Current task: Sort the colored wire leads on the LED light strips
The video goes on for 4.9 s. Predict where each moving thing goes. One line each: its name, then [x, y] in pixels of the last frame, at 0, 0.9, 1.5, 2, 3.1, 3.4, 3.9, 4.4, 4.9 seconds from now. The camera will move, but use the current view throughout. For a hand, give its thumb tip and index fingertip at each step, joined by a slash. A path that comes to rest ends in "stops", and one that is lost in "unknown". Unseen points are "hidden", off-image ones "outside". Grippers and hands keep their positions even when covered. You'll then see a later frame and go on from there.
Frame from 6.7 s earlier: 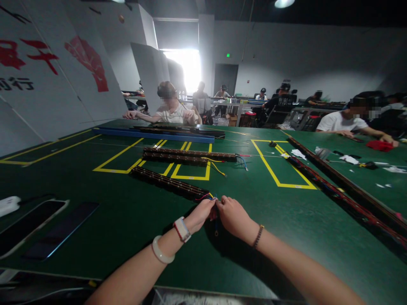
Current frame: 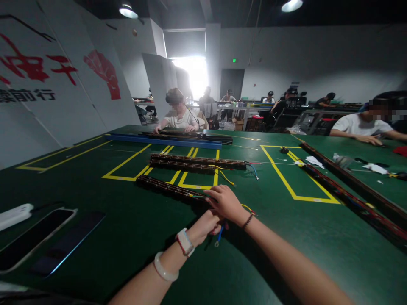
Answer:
left hand: [227, 214]/[229, 224] [211, 202]/[210, 202] [230, 225]/[237, 219] [224, 217]/[219, 223] [225, 212]/[224, 222] [226, 211]/[225, 222] [226, 212]/[226, 222] [227, 211]/[226, 219] [223, 210]/[228, 219]
right hand: [207, 200]/[204, 194] [238, 208]/[233, 207] [237, 208]/[233, 208] [228, 219]/[230, 211] [224, 228]/[225, 223] [231, 231]/[237, 233] [238, 203]/[241, 206] [227, 222]/[222, 219] [225, 213]/[220, 211]

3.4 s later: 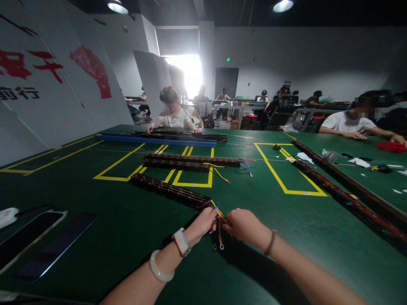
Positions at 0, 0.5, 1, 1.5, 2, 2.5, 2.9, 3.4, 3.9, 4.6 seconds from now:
left hand: [221, 207]/[220, 218] [221, 208]/[221, 218] [221, 207]/[221, 215] [217, 206]/[223, 215] [223, 211]/[225, 219] [223, 210]/[224, 217] [223, 209]/[223, 218] [220, 214]/[213, 225] [213, 206]/[210, 216] [218, 216]/[212, 225]
right hand: [226, 226]/[231, 228] [232, 199]/[236, 202] [222, 217]/[217, 215] [219, 209]/[215, 207] [198, 196]/[199, 197] [203, 195]/[202, 191] [230, 205]/[229, 205] [231, 204]/[229, 204] [213, 202]/[209, 196] [227, 207]/[222, 208]

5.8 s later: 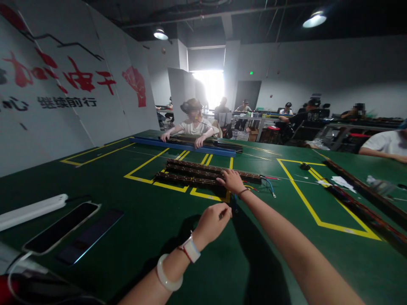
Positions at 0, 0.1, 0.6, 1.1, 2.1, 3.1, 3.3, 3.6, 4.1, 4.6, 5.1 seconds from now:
dark LED strip bundle with red, green and blue leads: [372, 220] [372, 220] [382, 223] outside [212, 214] [186, 209] [183, 211] [186, 212] [189, 209] [187, 207] [187, 207]
left hand: [230, 210]/[231, 217] [224, 202]/[225, 205] [192, 208]/[194, 208] [192, 209]/[195, 210] [195, 249]/[200, 237] [217, 249]/[220, 253] [231, 249]/[231, 247] [237, 230]/[245, 241] [246, 236]/[249, 243] [242, 244]/[241, 251] [245, 243]/[242, 252]
right hand: [218, 179]/[223, 175] [222, 173]/[226, 171] [361, 208]/[376, 211] outside [209, 217]/[219, 210] [223, 211]/[222, 210] [238, 219]/[240, 221] [238, 228]/[240, 222] [242, 242]/[243, 232] [247, 218]/[247, 218] [247, 238]/[240, 230]

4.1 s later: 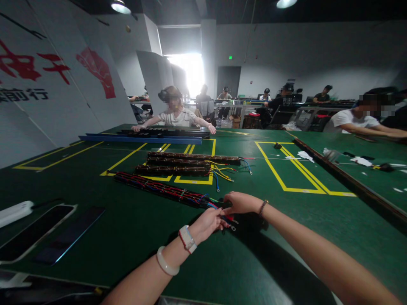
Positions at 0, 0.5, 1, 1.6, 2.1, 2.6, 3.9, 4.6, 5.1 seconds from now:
left hand: [225, 209]/[228, 214] [221, 215]/[221, 221] [224, 214]/[222, 222] [222, 215]/[224, 223] [222, 216]/[224, 224] [221, 210]/[219, 220] [221, 212]/[220, 225] [223, 212]/[223, 220] [226, 217]/[223, 219]
right hand: [221, 214]/[224, 206] [227, 195]/[227, 196] [226, 210]/[220, 205] [209, 192]/[213, 195] [194, 198]/[200, 198] [229, 206]/[222, 201] [231, 196]/[225, 186] [232, 216]/[226, 210] [227, 215]/[226, 214]

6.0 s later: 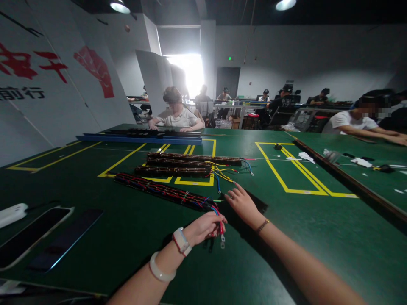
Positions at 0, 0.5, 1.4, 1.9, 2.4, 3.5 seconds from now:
left hand: [226, 218]/[225, 223] [223, 213]/[225, 221] [222, 213]/[224, 224] [222, 215]/[225, 221] [225, 216]/[228, 226] [218, 204]/[215, 201]
right hand: [230, 200]/[226, 199] [228, 227]/[221, 220] [193, 195]/[200, 198] [191, 201]/[197, 203] [227, 199]/[225, 199] [231, 208]/[222, 203]

